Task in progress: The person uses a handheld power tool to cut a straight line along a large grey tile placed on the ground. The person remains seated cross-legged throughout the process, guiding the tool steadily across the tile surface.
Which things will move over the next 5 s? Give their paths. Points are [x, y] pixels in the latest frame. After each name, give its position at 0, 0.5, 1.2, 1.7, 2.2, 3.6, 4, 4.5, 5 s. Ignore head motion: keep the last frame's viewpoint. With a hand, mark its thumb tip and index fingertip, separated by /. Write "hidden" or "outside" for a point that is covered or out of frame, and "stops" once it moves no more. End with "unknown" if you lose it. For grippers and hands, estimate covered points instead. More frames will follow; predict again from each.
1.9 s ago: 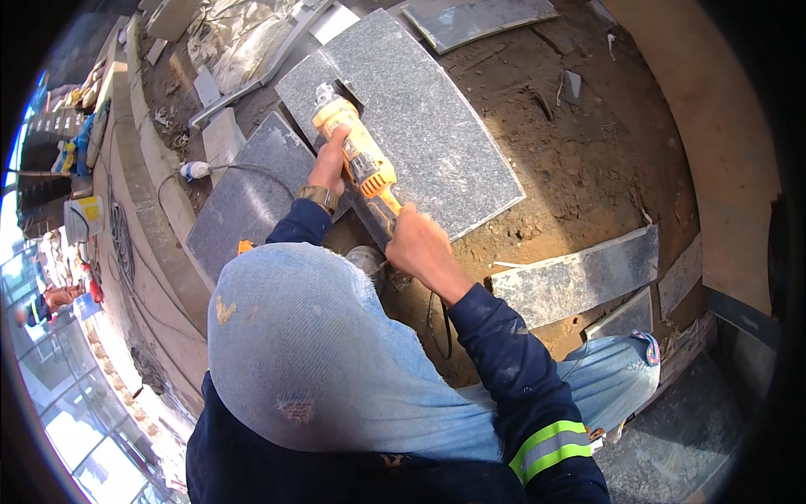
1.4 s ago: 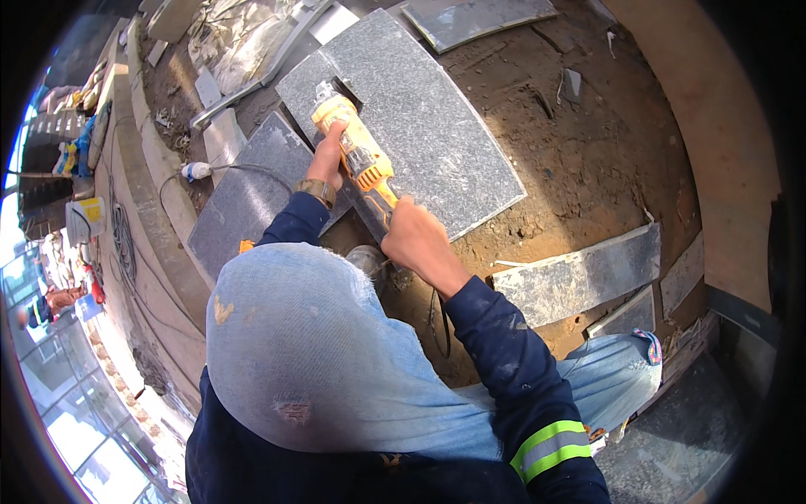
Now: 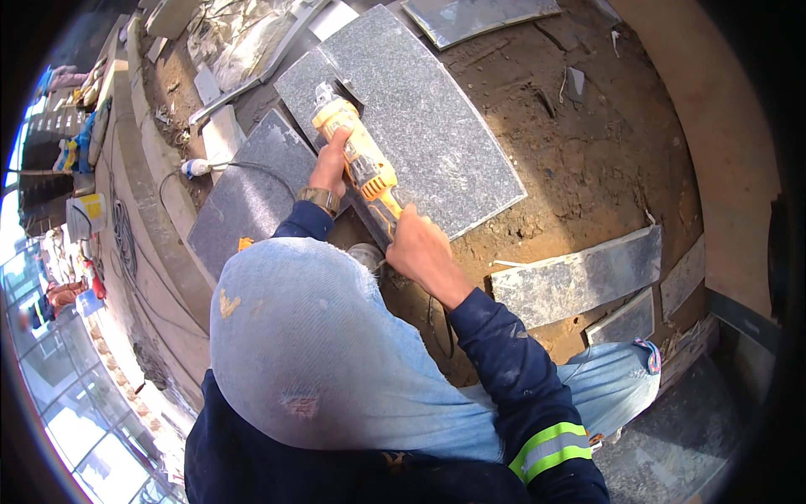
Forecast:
right hand: [402, 239]/[410, 225] [402, 243]/[412, 229] [401, 236]/[409, 220] [402, 244]/[412, 228] [403, 249]/[415, 232] [408, 250]/[416, 235] [410, 254]/[417, 239] [407, 249]/[416, 234] [406, 245]/[414, 231]

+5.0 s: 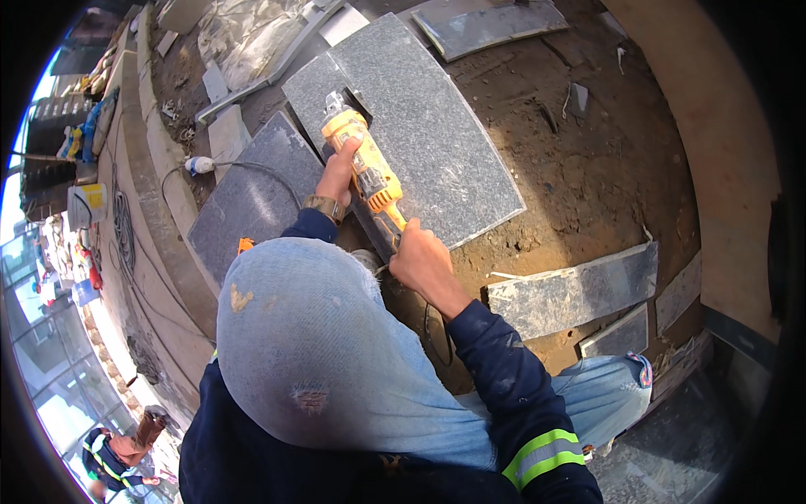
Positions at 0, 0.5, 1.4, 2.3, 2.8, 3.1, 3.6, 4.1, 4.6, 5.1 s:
orange angle grinder: [366, 163] [367, 161] [362, 160] [368, 164] [368, 163] [366, 161] [368, 163] [367, 160] [358, 156] [408, 143]
left hand: [356, 137]/[369, 144] [357, 136]/[369, 142] [354, 134]/[366, 140] [358, 139]/[373, 146] [358, 138]/[371, 145] [358, 136]/[371, 143] [358, 139]/[372, 146] [357, 138]/[371, 144] [350, 127]/[362, 127] [382, 97]/[394, 97]
right hand: [405, 253]/[413, 238] [403, 251]/[413, 237] [401, 251]/[409, 235] [404, 260]/[415, 241] [405, 258]/[414, 241] [404, 254]/[413, 238] [405, 258]/[414, 240] [406, 253]/[416, 239] [403, 262]/[418, 244] [473, 298]/[492, 276]

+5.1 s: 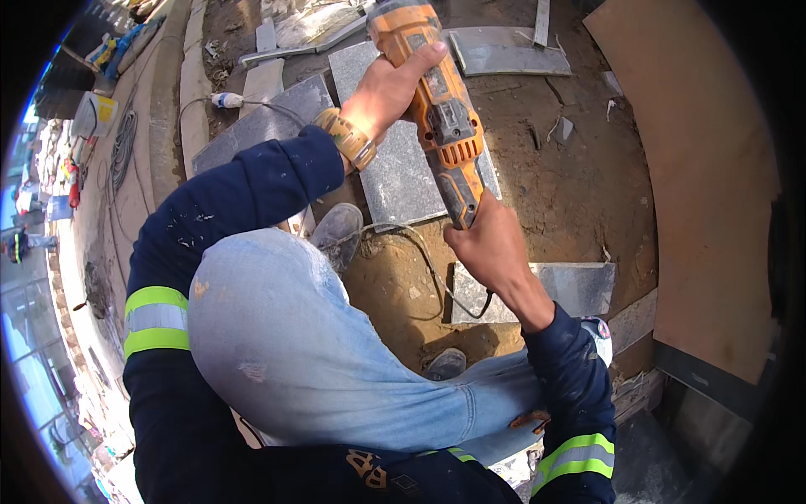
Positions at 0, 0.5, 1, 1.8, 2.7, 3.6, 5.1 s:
orange angle grinder: [436, 91] [468, 112] [397, 153] [384, 143] [386, 145] [384, 145] [382, 131]
left hand: [434, 52]/[433, 65] [480, 74]/[461, 87] [385, 120]/[396, 129] [371, 106]/[390, 117] [371, 111]/[388, 123] [371, 112]/[389, 124] [370, 102]/[383, 115]
right hand: [452, 226]/[470, 215] [449, 238]/[466, 230] [406, 251]/[420, 236] [397, 228]/[411, 217] [394, 229]/[407, 218] [394, 230]/[407, 218] [389, 212]/[403, 201]

